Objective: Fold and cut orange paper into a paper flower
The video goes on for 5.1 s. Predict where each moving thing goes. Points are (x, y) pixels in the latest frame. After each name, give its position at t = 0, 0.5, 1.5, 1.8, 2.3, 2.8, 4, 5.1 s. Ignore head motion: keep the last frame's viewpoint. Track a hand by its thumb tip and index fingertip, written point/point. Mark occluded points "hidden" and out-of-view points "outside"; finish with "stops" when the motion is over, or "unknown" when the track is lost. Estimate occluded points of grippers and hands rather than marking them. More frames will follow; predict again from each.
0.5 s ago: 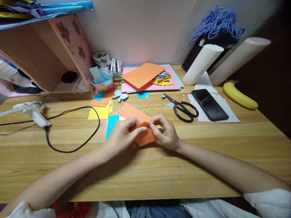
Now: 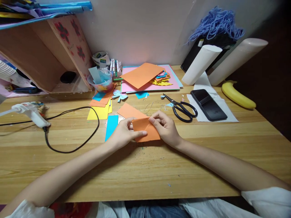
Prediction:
folded orange paper square: (145, 130) (136, 122) (139, 120) (140, 116) (140, 115) (141, 115) (138, 124) (137, 125)
left hand: (148, 133)/(145, 125) (137, 117)/(130, 108) (139, 122)/(137, 116) (138, 120)/(133, 116) (140, 122)/(139, 119) (137, 123)/(138, 118) (131, 116)/(131, 123) (140, 123)/(136, 119)
right hand: (150, 119)/(153, 123) (144, 126)/(147, 132) (144, 125)/(141, 121) (143, 125)/(143, 118) (145, 119)/(145, 123) (147, 123)/(149, 108) (142, 127)/(146, 132) (141, 128)/(144, 134)

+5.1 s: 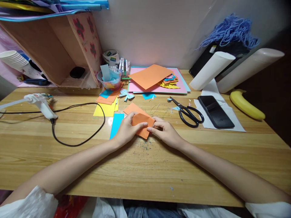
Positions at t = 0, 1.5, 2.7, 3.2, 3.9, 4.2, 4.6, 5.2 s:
folded orange paper square: (143, 125) (148, 131) (150, 125) (148, 118) (147, 116) (146, 115) (149, 121) (149, 116)
left hand: (147, 123)/(142, 119) (149, 134)/(150, 118) (144, 119)/(141, 110) (141, 117)/(135, 107) (146, 123)/(143, 116) (144, 120)/(143, 114) (149, 125)/(149, 125) (144, 117)/(144, 122)
right hand: (147, 128)/(150, 135) (150, 127)/(151, 125) (155, 118)/(157, 127) (146, 125)/(146, 123) (151, 116)/(151, 124) (156, 112)/(156, 123) (152, 122)/(154, 123) (157, 115)/(156, 123)

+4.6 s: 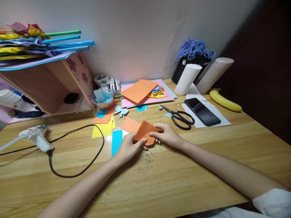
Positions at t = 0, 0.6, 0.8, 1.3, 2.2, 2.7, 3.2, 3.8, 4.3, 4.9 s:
folded orange paper square: (147, 133) (146, 129) (145, 128) (150, 138) (152, 145) (152, 146) (151, 149) (147, 147) stops
left hand: (148, 138)/(147, 137) (141, 131)/(142, 135) (146, 137)/(143, 129) (144, 134)/(144, 138) (147, 138)/(146, 144) (146, 138)/(146, 145) (146, 137)/(144, 145) (144, 134)/(142, 142) (146, 136)/(143, 141) (146, 139)/(143, 145)
right hand: (149, 133)/(152, 134) (152, 126)/(154, 134) (150, 130)/(148, 131) (152, 130)/(151, 128) (152, 137)/(146, 135) (151, 140)/(147, 139) (151, 142)/(146, 142) (153, 142)/(146, 142) (151, 141)/(146, 137) (148, 142)/(149, 140)

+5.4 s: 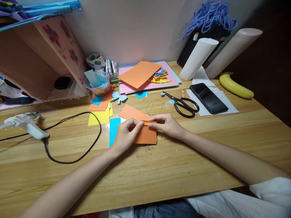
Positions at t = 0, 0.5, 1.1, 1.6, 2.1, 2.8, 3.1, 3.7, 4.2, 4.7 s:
folded orange paper square: (146, 133) (150, 135) (148, 134) (147, 133) (147, 130) (145, 116) stops
left hand: (143, 123)/(139, 131) (147, 127)/(144, 133) (143, 125)/(141, 133) (142, 123)/(140, 132) (141, 122)/(141, 128) (142, 122)/(139, 134) (145, 124)/(145, 132) (148, 126)/(144, 134) (147, 126)/(144, 135) (147, 127)/(146, 136)
right hand: (148, 127)/(146, 125) (148, 126)/(148, 126) (149, 125)/(147, 126) (154, 124)/(145, 122) (151, 126)/(144, 123) (154, 126)/(145, 122) (151, 130)/(147, 129) (150, 127)/(149, 128) stops

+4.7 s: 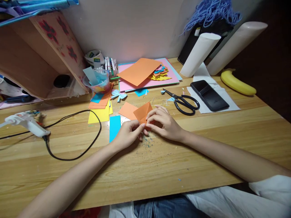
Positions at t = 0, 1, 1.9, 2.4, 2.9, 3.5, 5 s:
left hand: (147, 125)/(145, 133) (147, 124)/(145, 131) (147, 124)/(143, 131) (146, 123)/(145, 131) (149, 125)/(149, 131) (147, 124)/(147, 132) (147, 122)/(147, 127)
right hand: (148, 125)/(149, 126) (150, 122)/(148, 124) (148, 121)/(149, 122) (149, 120)/(150, 121) (148, 121)/(150, 122) (148, 122)/(149, 122) (146, 122)/(146, 120)

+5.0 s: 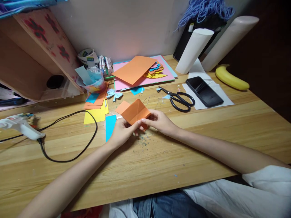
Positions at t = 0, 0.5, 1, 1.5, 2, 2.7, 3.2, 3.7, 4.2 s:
folded orange paper square: (136, 113) (136, 112) (136, 113) (135, 111) (135, 112) (136, 111) (136, 109) (136, 109) (135, 104)
left hand: (143, 121)/(143, 126) (142, 120)/(142, 124) (142, 120)/(143, 124) (142, 120)/(142, 126) (141, 120)/(140, 125) (142, 120)/(140, 127) (141, 119)/(140, 125) (142, 119)/(140, 122) (132, 111)/(133, 117)
right hand: (141, 121)/(142, 119) (144, 115)/(146, 115) (145, 114)/(145, 116) (141, 120)/(141, 119) (143, 115)/(146, 121) (142, 119)/(143, 119) (147, 111)/(147, 120) (140, 118)/(141, 118) (144, 110)/(142, 118)

